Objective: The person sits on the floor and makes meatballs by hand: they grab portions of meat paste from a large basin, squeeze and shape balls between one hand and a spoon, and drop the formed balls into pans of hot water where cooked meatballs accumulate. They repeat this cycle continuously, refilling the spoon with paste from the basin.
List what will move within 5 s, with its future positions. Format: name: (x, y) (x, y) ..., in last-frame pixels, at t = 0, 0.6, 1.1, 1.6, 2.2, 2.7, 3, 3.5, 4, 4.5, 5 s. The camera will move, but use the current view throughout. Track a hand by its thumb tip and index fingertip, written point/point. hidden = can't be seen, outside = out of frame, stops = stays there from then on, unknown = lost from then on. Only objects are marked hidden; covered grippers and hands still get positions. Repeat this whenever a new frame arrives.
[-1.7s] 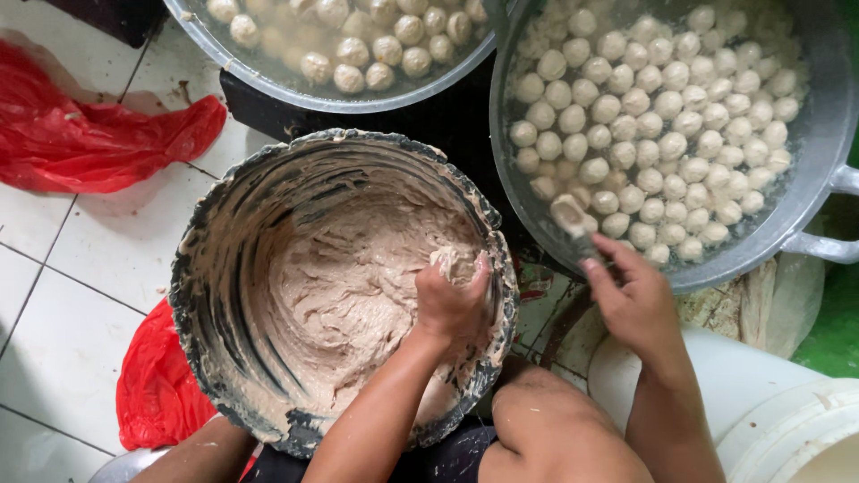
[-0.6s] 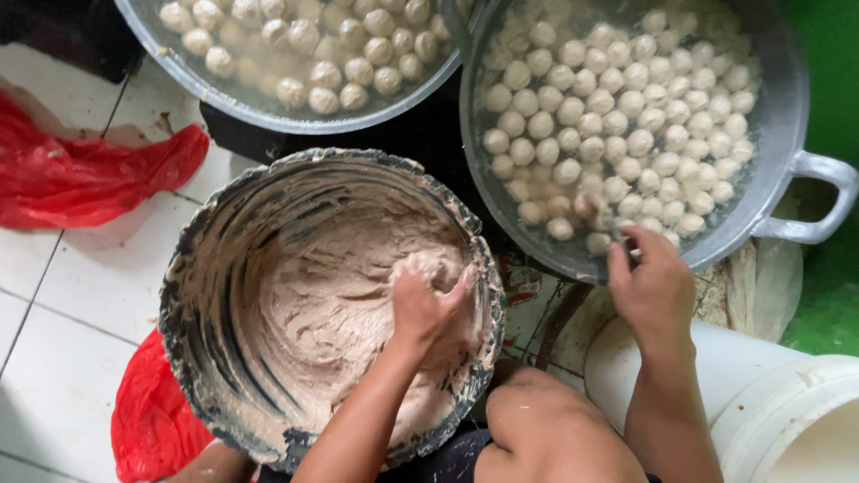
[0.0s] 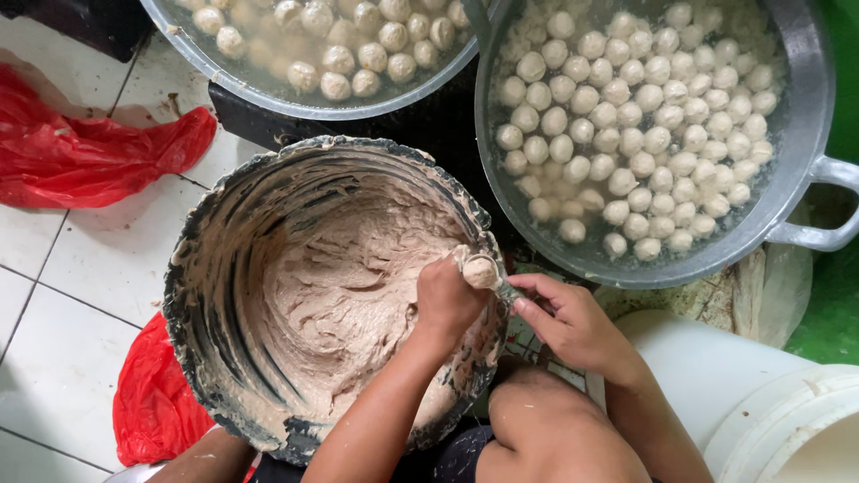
small metal spoon: (499, 284) (514, 270) (540, 253) (510, 274) (565, 240) (500, 280) (506, 281) (619, 221) (508, 277) (562, 248) (503, 281)
raw meatball: hidden (465, 274) (524, 234) hidden hidden hidden hidden hidden hidden hidden hidden
raw meatball: hidden hidden hidden (466, 275) (551, 225) hidden hidden hidden hidden hidden hidden
raw meatball: hidden hidden hidden hidden hidden (475, 273) (489, 267) (608, 200) hidden hidden hidden
raw meatball: hidden hidden hidden hidden hidden hidden hidden hidden (473, 278) (549, 228) hidden
left hand: (491, 270)/(479, 269) (487, 269)/(477, 269) (476, 264)/(448, 263) (488, 268)/(478, 271) (476, 264)/(457, 263) (488, 275)/(486, 265) (485, 267)/(453, 270) (477, 265)/(455, 266) (492, 276)/(479, 270) (476, 260)/(450, 266) (490, 274)/(488, 268)
right hand: (522, 304)/(511, 279) (539, 293)/(529, 259) (550, 283)/(546, 245) (535, 297)/(525, 261) (573, 275)/(574, 234) (525, 304)/(513, 270) (531, 305)/(516, 278) (621, 244)/(631, 212) (534, 304)/(525, 274) (568, 281)/(567, 240) (533, 306)/(518, 273)

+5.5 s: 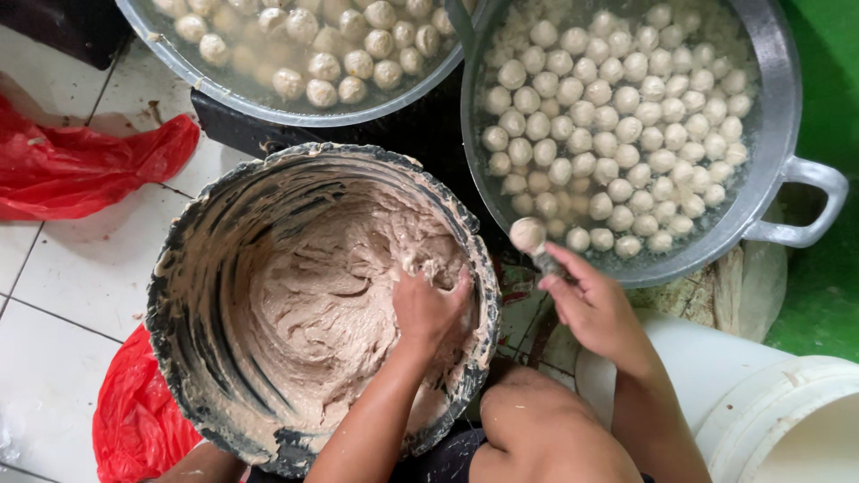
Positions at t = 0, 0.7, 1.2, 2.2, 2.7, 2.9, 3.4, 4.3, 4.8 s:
small metal spoon: (541, 254) (490, 290) (598, 223) (542, 255) (509, 274) (486, 292) (566, 224) (512, 266) (554, 224)
raw meatball: hidden (474, 277) (577, 236) hidden hidden hidden hidden hidden hidden
raw meatball: hidden hidden hidden hidden (459, 279) (467, 280) (550, 206) hidden hidden
left hand: (467, 267)/(439, 266) (481, 285)/(476, 272) (452, 236)/(423, 234) (461, 260)/(440, 271) (477, 271)/(467, 271) (475, 281)/(473, 276) (463, 265)/(452, 269) (362, 243)/(323, 255) (451, 262)/(439, 258)
right hand: (548, 283)/(545, 247) (512, 312)/(494, 285) (603, 251)/(612, 222) (550, 286)/(545, 248) (534, 298)/(525, 262) (506, 315)/(493, 284) (569, 253)/(573, 217) (523, 294)/(511, 264) (556, 262)/(557, 232)

